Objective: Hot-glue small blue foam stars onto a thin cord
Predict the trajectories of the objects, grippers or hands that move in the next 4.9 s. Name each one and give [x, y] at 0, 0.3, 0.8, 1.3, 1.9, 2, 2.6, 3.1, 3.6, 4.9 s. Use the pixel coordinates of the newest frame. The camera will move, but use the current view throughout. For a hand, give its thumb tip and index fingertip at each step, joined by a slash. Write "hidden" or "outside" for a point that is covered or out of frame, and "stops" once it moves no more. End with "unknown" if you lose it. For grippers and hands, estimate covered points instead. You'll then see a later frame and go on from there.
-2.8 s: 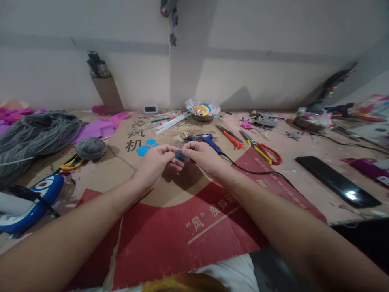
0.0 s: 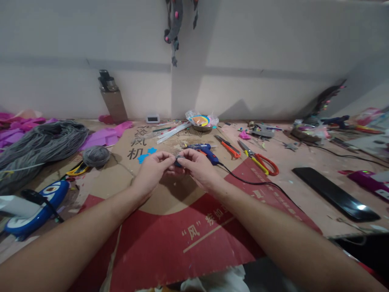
blue hot glue gun: [205, 150] [205, 150] [205, 150] [205, 150] [205, 150] [205, 150] [195, 147] [200, 138] [193, 135] [189, 139]
blue foam star wrapped with grey yarn: [177, 162] [177, 161] [177, 160] [175, 162] [175, 160] [175, 161] [151, 142] [154, 142] [158, 144] [158, 142]
left hand: [179, 157]/[174, 160] [179, 158]/[176, 160] [178, 156]/[177, 160] [176, 159]/[173, 160] [176, 156]/[172, 157] [174, 156]/[170, 158] [150, 140]/[146, 140] [154, 145]/[150, 142] [157, 144]/[156, 145] [156, 141]/[156, 143]
right hand: [176, 159]/[180, 158] [176, 159]/[181, 159] [177, 160]/[180, 157] [175, 162]/[178, 160] [179, 158]/[180, 159] [181, 157]/[181, 160] [196, 145]/[197, 152] [201, 153]/[201, 149] [189, 151]/[188, 143] [187, 153]/[185, 142]

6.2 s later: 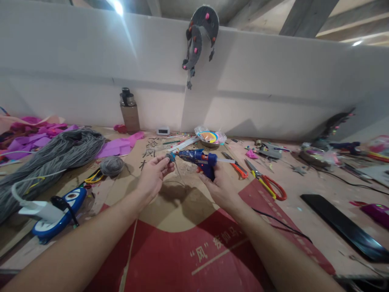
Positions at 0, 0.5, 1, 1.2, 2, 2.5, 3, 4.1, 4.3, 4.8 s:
blue hot glue gun: [203, 160] [202, 161] [208, 166] [216, 168] stops
blue foam star wrapped with grey yarn: [172, 157] [173, 159] [176, 164] [181, 166] [185, 171] [188, 175] [190, 179] [185, 176] [182, 173] [158, 152]
left hand: [170, 159]/[167, 158] [172, 160]/[169, 159] [177, 166]/[171, 166] [179, 168]/[174, 168] [184, 173]/[183, 168] [188, 173]/[186, 172] [191, 177]/[189, 177] [186, 172]/[183, 173] [181, 168]/[179, 169] [154, 151]/[154, 152]
right hand: [200, 172]/[199, 162] [200, 172]/[199, 162] [209, 168]/[214, 168] [196, 169]/[200, 163] [191, 171]/[190, 172] [192, 169]/[193, 174] [192, 171]/[194, 174] [188, 175]/[189, 177] [188, 176]/[184, 177] [165, 229]/[166, 219]

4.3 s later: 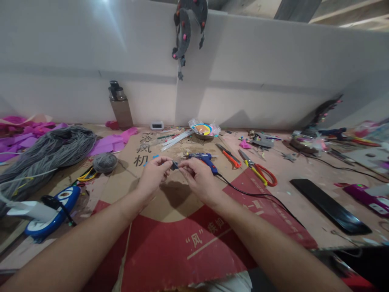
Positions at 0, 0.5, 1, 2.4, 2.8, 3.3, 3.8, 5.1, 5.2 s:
blue hot glue gun: [205, 159] [205, 159] [201, 159] [191, 155] [191, 155] [190, 156] [193, 154] [213, 168] [213, 168]
blue foam star wrapped with grey yarn: [174, 165] [150, 147] [161, 152] [166, 154] [167, 154] [167, 155] [167, 154] [166, 163] [164, 163]
left hand: [174, 161]/[172, 162] [146, 145]/[146, 147] [158, 151]/[157, 150] [165, 153]/[163, 154] [166, 153]/[165, 155] [166, 153]/[166, 154] [164, 153]/[165, 155] [171, 161]/[174, 159] [170, 160]/[173, 158]
right hand: [181, 169]/[177, 169] [160, 221]/[161, 211] [205, 167]/[206, 164] [191, 167]/[189, 158] [191, 167]/[189, 159] [191, 167]/[188, 160] [192, 166]/[190, 157] [167, 166]/[177, 157] [167, 165]/[178, 157]

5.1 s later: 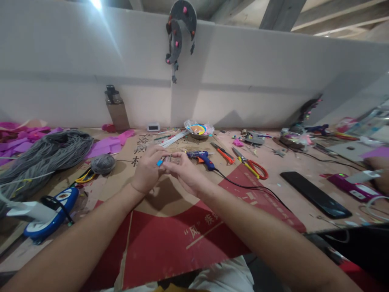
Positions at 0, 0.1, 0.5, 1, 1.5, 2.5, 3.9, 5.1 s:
blue foam star wrapped with grey yarn: [163, 161] [162, 160] [172, 158] [175, 160] [176, 161] [179, 163] [174, 168] [165, 156]
left hand: [168, 159]/[171, 156] [167, 158]/[170, 156] [171, 157]/[171, 156] [174, 164]/[176, 158] [177, 160]/[177, 162] [178, 163]/[176, 167] [173, 164]/[172, 168] [162, 155]/[163, 156]
right hand: [164, 163]/[173, 154] [165, 162]/[174, 154] [177, 159]/[177, 159] [179, 159]/[179, 160] [179, 159]/[180, 161] [181, 157]/[183, 163] [175, 162]/[181, 167] [200, 158]/[204, 159]

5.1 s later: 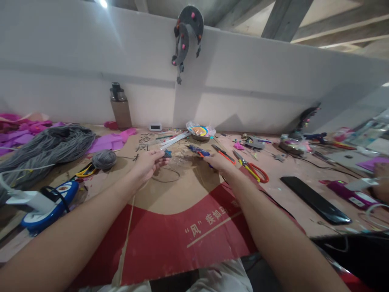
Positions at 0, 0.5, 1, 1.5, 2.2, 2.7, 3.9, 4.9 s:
blue hot glue gun: [201, 152] [198, 146] [188, 153] [187, 155] [190, 153] [190, 153] [191, 153] [211, 156]
blue foam star wrapped with grey yarn: [168, 153] [164, 150] [166, 152] [167, 154] [168, 152] [168, 153] [169, 153] [184, 167]
left hand: [164, 152]/[165, 153] [161, 151]/[162, 152] [164, 153]/[165, 153] [165, 153]/[167, 152] [165, 153]/[166, 153] [165, 153]/[166, 153] [167, 153]/[166, 153] [183, 163]/[183, 165]
right hand: [202, 157]/[206, 159] [193, 158]/[192, 154] [186, 164]/[185, 158] [187, 166]/[185, 159] [188, 164]/[186, 154] [188, 164]/[186, 153] [188, 164]/[187, 154] [189, 172]/[180, 152]

